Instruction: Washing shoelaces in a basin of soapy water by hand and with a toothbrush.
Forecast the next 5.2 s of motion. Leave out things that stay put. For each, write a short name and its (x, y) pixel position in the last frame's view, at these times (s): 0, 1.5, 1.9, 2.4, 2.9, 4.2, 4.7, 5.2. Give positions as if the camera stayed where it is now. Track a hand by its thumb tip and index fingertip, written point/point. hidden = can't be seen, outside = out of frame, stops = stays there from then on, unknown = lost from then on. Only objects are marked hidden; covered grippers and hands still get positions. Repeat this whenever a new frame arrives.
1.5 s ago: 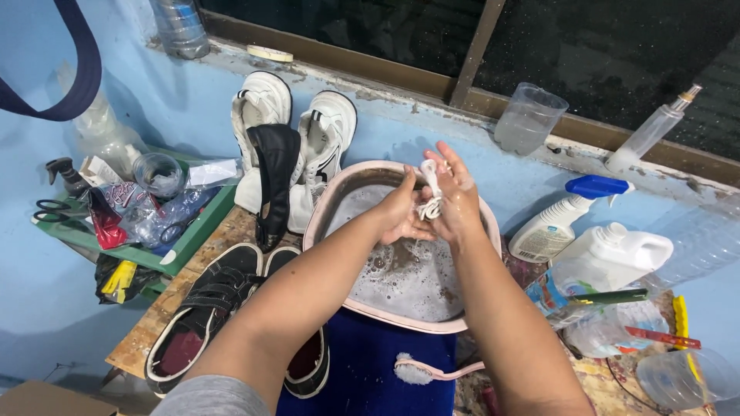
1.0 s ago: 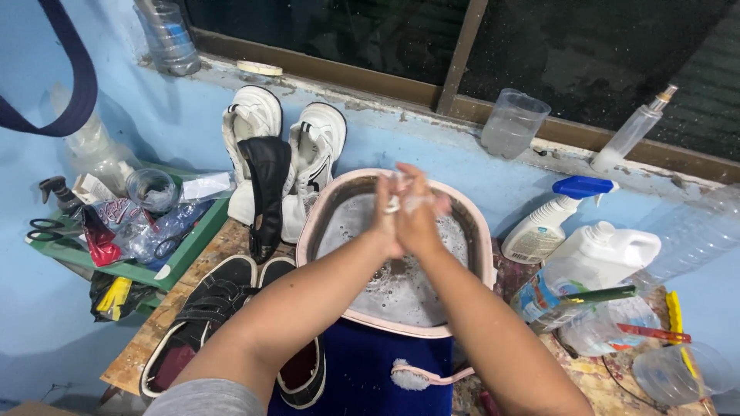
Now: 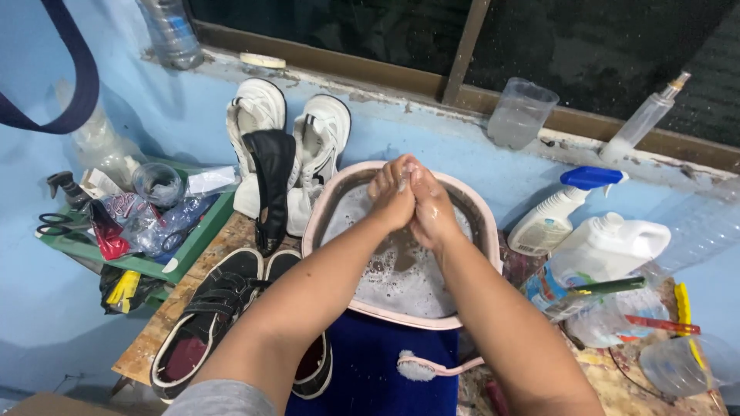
bunch of white shoelaces: (408, 171) (434, 189) (425, 194) (423, 199) (389, 166) (396, 178) (397, 186) (407, 178)
left hand: (417, 174)/(406, 167) (388, 157)/(418, 176) (397, 155)/(422, 173) (393, 157)/(427, 182) (406, 164)/(402, 160) (409, 162)/(404, 171) (408, 182)/(411, 173) (416, 184)/(413, 162)
right hand: (416, 172)/(410, 158) (446, 159)/(425, 200) (433, 166)/(421, 191) (428, 167)/(414, 187) (424, 163)/(403, 151) (402, 200)/(423, 142) (398, 198)/(403, 175) (420, 203)/(412, 161)

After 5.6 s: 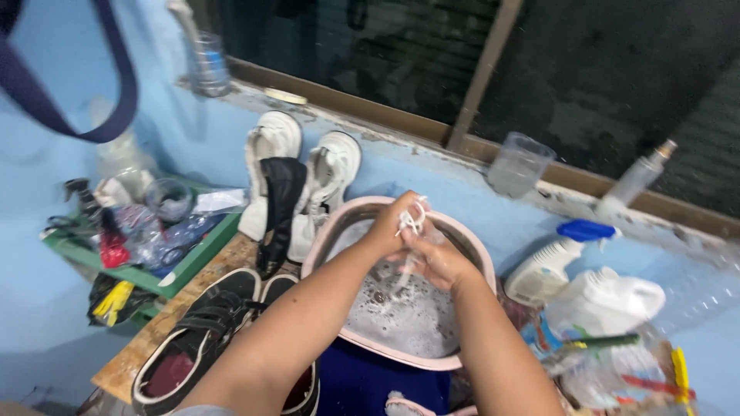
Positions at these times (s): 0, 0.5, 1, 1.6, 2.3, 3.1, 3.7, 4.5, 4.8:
bunch of white shoelaces: (410, 223) (406, 215) (406, 213) (430, 222) (399, 267) (426, 237) (399, 234) (426, 248) (414, 237)
left hand: (426, 220)/(426, 211) (407, 180)/(409, 200) (381, 173)/(429, 183) (402, 186)/(398, 197) (420, 221)/(425, 223) (413, 238)/(411, 232) (407, 207)/(411, 200) (419, 221)/(436, 263) (414, 207)/(424, 229)
right hand: (401, 230)/(403, 217) (455, 199)/(440, 202) (425, 212)/(418, 211) (467, 209)/(476, 217) (396, 223)/(393, 229) (450, 209)/(455, 216) (406, 224)/(409, 222) (445, 206)/(431, 210) (432, 213)/(419, 211)

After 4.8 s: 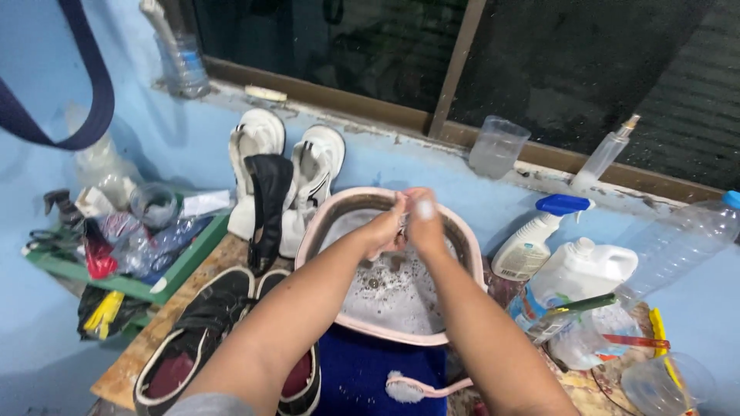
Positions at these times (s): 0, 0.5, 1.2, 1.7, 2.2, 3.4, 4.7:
left hand: (402, 193)/(413, 214) (405, 206)/(393, 192) (389, 191)/(394, 196) (385, 215)/(391, 204) (379, 182)/(393, 205) (375, 176)/(393, 196) (376, 176)/(395, 197)
right hand: (419, 198)/(407, 197) (411, 200)/(401, 198) (385, 256)/(385, 242) (393, 199)/(386, 212) (409, 190)/(402, 223) (398, 205)/(395, 202) (425, 186)/(409, 220)

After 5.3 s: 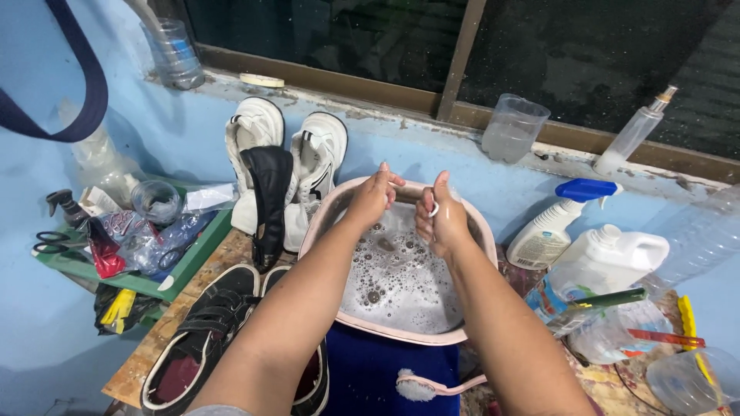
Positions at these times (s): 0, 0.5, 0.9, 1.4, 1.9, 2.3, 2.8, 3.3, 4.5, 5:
bunch of white shoelaces: (432, 208) (431, 196) (428, 201) (424, 207) (375, 178) (392, 183) (390, 182) (407, 212) (434, 198) hidden
left hand: (382, 164)/(403, 187) (390, 179)/(400, 193) (389, 240)/(388, 239) (403, 181)/(409, 203) (388, 172)/(392, 188) (399, 174)/(407, 185) (385, 153)/(395, 190) (402, 192)/(408, 169) (383, 167)/(405, 184) (377, 166)/(396, 183)
right hand: (441, 172)/(422, 206) (438, 176)/(424, 212) (413, 256)/(415, 254) (436, 173)/(413, 199) (402, 186)/(388, 178) (399, 182)/(396, 174) (421, 174)/(408, 168) (420, 174)/(394, 176) (450, 167)/(426, 202) (402, 257)/(393, 231)

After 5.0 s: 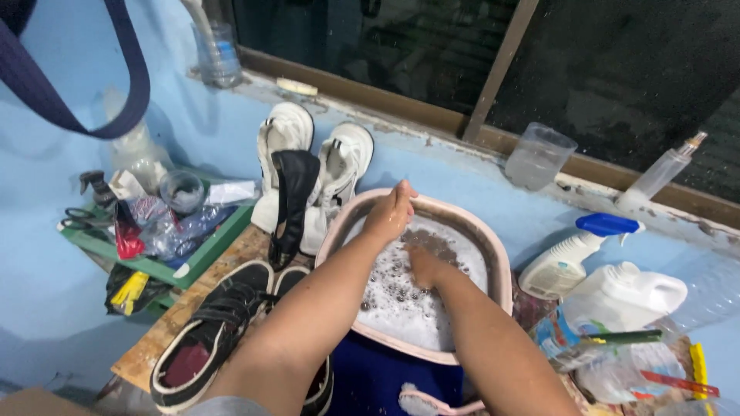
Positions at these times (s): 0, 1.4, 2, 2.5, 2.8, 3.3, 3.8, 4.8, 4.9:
bunch of white shoelaces: hidden (428, 227) (417, 198) (415, 219) (416, 225) (424, 225) (462, 213) (432, 230) (439, 224)
left hand: (400, 181)/(415, 199) (432, 193)/(435, 219) (419, 184)/(425, 203) (421, 192)/(422, 203) (421, 189)/(425, 200) (428, 226)/(424, 188) (418, 217)/(424, 184) (409, 205)/(415, 190) (408, 205)/(414, 191)
right hand: (412, 273)/(405, 246) (436, 200)/(430, 196) (417, 194)/(425, 176) (436, 196)/(409, 201) (430, 198)/(399, 206) (418, 202)/(414, 208) (474, 190)/(446, 220) (431, 215)/(419, 213) (447, 208)/(430, 218)

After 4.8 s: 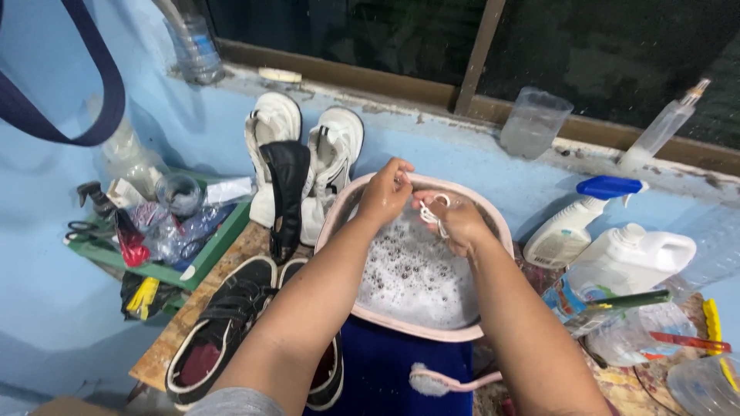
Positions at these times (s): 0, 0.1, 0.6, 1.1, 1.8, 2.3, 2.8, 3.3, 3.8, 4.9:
bunch of white shoelaces: (432, 213) (438, 206) (428, 200) (431, 204) (435, 209) (427, 204) (431, 212) (435, 212) (441, 211) (447, 204)
left hand: (407, 190)/(411, 173) (406, 189)/(411, 175) (403, 188)/(408, 177) (402, 187)/(407, 177) (402, 184)/(407, 175) (407, 190)/(412, 182) (409, 195)/(417, 188) (413, 219)/(416, 215) (425, 202)/(426, 196) (435, 245)/(430, 244)
right hand: (429, 198)/(418, 196) (445, 188)/(429, 201) (420, 196)/(413, 220) (384, 256)/(394, 261) (432, 183)/(422, 200) (428, 190)/(424, 203) (417, 207)/(416, 210) (412, 253)/(402, 242) (456, 167)/(439, 205) (437, 192)/(432, 200)

